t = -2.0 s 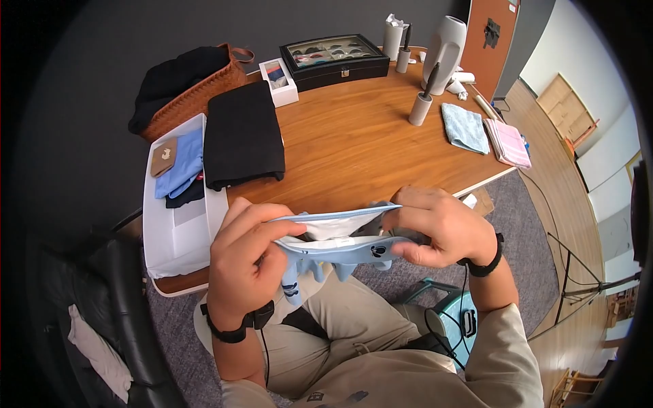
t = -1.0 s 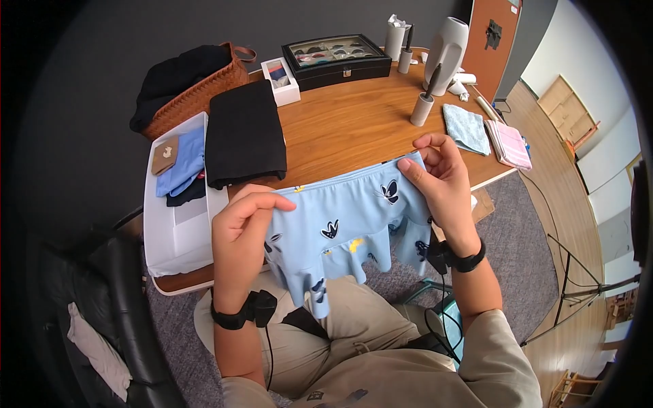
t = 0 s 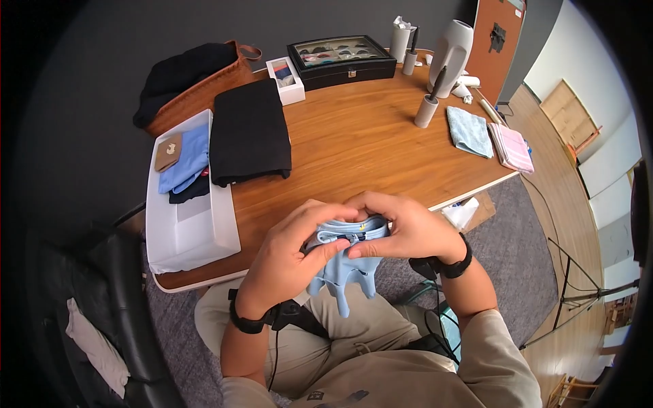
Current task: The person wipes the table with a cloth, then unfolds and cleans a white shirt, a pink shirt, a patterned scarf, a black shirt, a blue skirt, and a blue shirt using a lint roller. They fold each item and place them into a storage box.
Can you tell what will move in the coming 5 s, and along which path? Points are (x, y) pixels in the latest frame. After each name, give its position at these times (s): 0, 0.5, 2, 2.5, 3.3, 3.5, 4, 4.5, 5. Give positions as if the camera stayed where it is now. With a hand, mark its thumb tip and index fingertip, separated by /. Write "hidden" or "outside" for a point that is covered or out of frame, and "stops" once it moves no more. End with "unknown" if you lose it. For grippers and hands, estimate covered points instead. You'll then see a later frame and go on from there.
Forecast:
light blue patterned skirt: (345, 257) (375, 181) (334, 205) (314, 200) (213, 134) (215, 144) (217, 146) (215, 130) (215, 130)
blue uniform shirt: (188, 160) (188, 160) (188, 160) (188, 160) (188, 160) (188, 160) (188, 160) (179, 174) (177, 168)
left hand: (343, 245)/(350, 215) (296, 194)/(288, 167) (329, 205)/(332, 189) (301, 198)/(307, 183) (258, 179)/(262, 171) (254, 180)/(259, 170) (222, 211)/(194, 197) (221, 223)/(209, 206) (222, 224)/(207, 206)
right hand: (352, 259)/(344, 210) (379, 147)/(387, 140) (353, 185)/(364, 142) (309, 168)/(313, 156) (203, 114)/(204, 96) (206, 132)/(206, 112) (206, 137)/(206, 112) (190, 194)/(161, 157) (176, 166)/(165, 155)

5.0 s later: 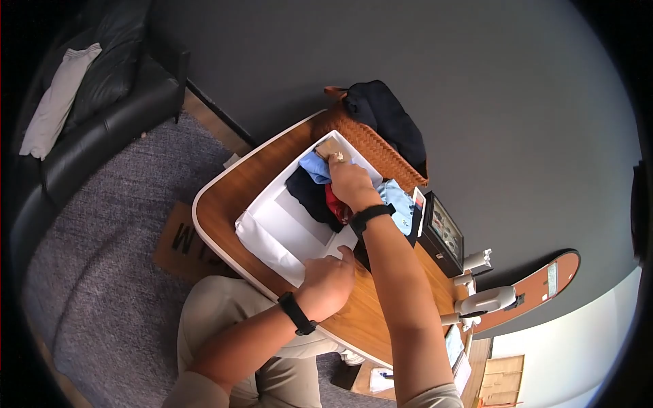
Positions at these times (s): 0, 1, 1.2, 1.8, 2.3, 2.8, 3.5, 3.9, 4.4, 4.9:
blue uniform shirt: (318, 168) (433, 306) (420, 306) (430, 305) (396, 315) (391, 324) (394, 334) (386, 329) (391, 332) (384, 329)
small brown folded cloth: (333, 152) hidden hidden hidden (427, 300) stops
left hand: (337, 274)/(340, 249) (376, 316)/(384, 295) (356, 343)/(359, 323) (372, 347)/(373, 319) (391, 315)/(386, 310) (404, 317)/(389, 313) (377, 315)/(382, 291) (365, 352)/(380, 328) (361, 347)/(359, 323) (364, 343)/(353, 319)
right hand: (334, 178)/(336, 158) (443, 317)/(436, 313) (435, 316)/(436, 315) (445, 316)/(451, 312) (373, 347)/(390, 328) (404, 341)/(411, 328) (419, 353)/(434, 342) (396, 350)/(414, 337) (459, 368)/(459, 367) (423, 355)/(433, 346)

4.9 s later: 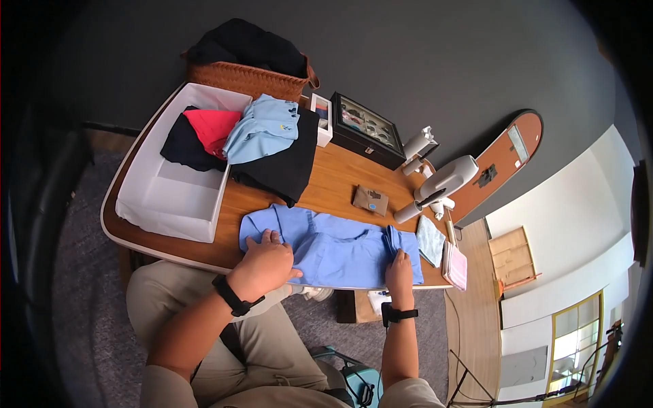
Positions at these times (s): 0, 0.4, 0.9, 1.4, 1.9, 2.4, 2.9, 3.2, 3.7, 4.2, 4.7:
blue uniform shirt: (332, 249) (325, 246) (325, 246) (326, 247) (324, 246) (336, 263) (344, 260) (352, 260) (352, 260) (356, 259) (357, 259)
left hand: (299, 274)/(279, 251) (282, 267)/(256, 245) (278, 267)/(256, 243) (287, 260)/(282, 241) (291, 264)/(295, 244) (290, 314)/(295, 311) (300, 287)/(316, 268) (304, 279)/(314, 268) stops
right hand: (392, 262)/(399, 248) (429, 254)/(432, 244) (417, 265)/(420, 252) (367, 252)/(369, 222) (368, 268)/(363, 253) (354, 334)/(349, 321) (393, 278)/(398, 272) (408, 300)/(411, 301) (413, 282)/(416, 287) (379, 305)/(385, 297) (409, 285)/(422, 276)

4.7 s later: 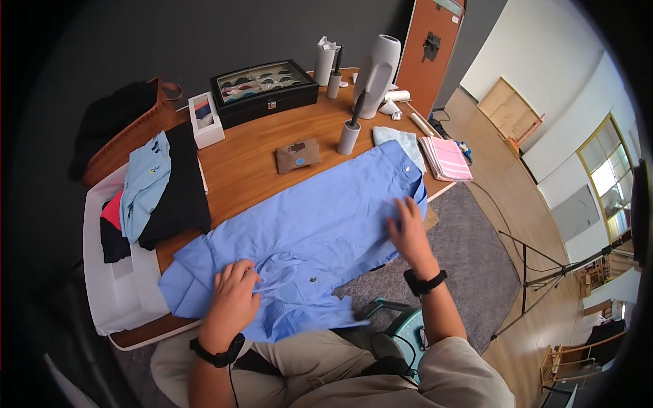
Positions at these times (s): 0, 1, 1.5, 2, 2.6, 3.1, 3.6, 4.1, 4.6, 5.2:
blue uniform shirt: (301, 238) (294, 238) (281, 238) (263, 254) (267, 248) (264, 251) (258, 257) (262, 255) stops
lint roller with dark handle: (349, 136) (349, 136) (349, 136) (349, 146) (256, 233) (258, 236) (279, 220) (325, 197) (361, 186) (396, 180)
left hand: (256, 295)/(257, 282) (255, 297)/(255, 280) (257, 299)/(254, 282) (256, 299)/(252, 283) (249, 284)/(235, 269) (239, 279)/(206, 256) (239, 280)/(215, 256) stops
right hand: (393, 220)/(401, 202) (419, 187)/(423, 181) (366, 114)/(378, 110) (362, 142)/(355, 139) (269, 280)/(263, 260) (265, 284)/(255, 260) (287, 266)/(281, 244) (330, 239)/(326, 218) (364, 222)/(363, 204) (394, 211)/(400, 195)

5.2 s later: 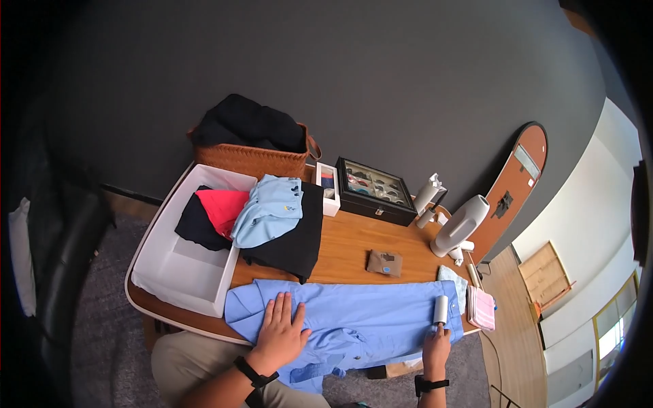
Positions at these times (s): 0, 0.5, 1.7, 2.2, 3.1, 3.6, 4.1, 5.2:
blue uniform shirt: (343, 324) (346, 324) hidden (362, 319) (357, 320) (359, 322) (354, 325) (329, 324)
lint roller with dark handle: (441, 312) (414, 296) (444, 299) (389, 304) (357, 332) (433, 325) (467, 321) (370, 320)
right hand: (434, 334)/(442, 324) (414, 332)/(418, 317) (441, 321)/(445, 311) (401, 337)/(403, 317) (370, 369)/(373, 350) (427, 353)/(434, 339) (457, 351)/(463, 337) (367, 360)/(367, 345)

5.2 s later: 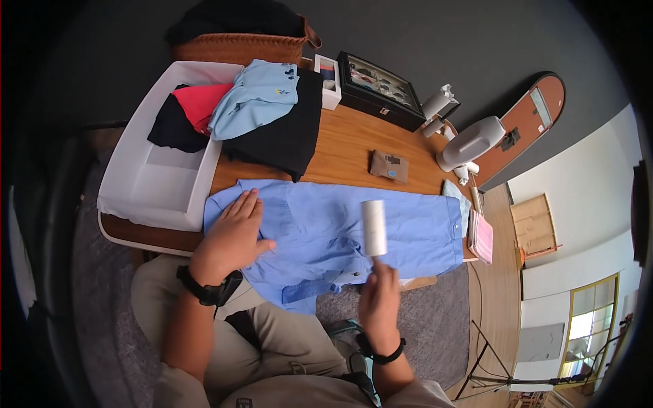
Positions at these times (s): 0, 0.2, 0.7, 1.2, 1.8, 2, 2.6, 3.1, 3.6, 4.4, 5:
lint roller with dark handle: (374, 231) (303, 253) (354, 242) (370, 237) (405, 239) (414, 225) (427, 201) (392, 193) (444, 190) (419, 239) (438, 243)
left hand: (270, 247)/(254, 199) (267, 246)/(255, 201) (266, 249)/(256, 201) (267, 249)/(257, 203) (267, 248)/(258, 203) (281, 257)/(289, 221) (304, 226)/(304, 222) (290, 206)/(287, 204) (296, 218)/(294, 213) (327, 274)/(335, 262) (328, 269)/(335, 260)
right hand: (370, 280)/(371, 262) (315, 305)/(313, 289) (353, 287)/(353, 276) (360, 291)/(356, 275) (394, 281)/(392, 268) (398, 266)/(401, 251) (410, 236)/(411, 227) (376, 237)/(377, 224) (420, 235)/(423, 221) (418, 280)/(422, 261) (428, 281)/(434, 260)

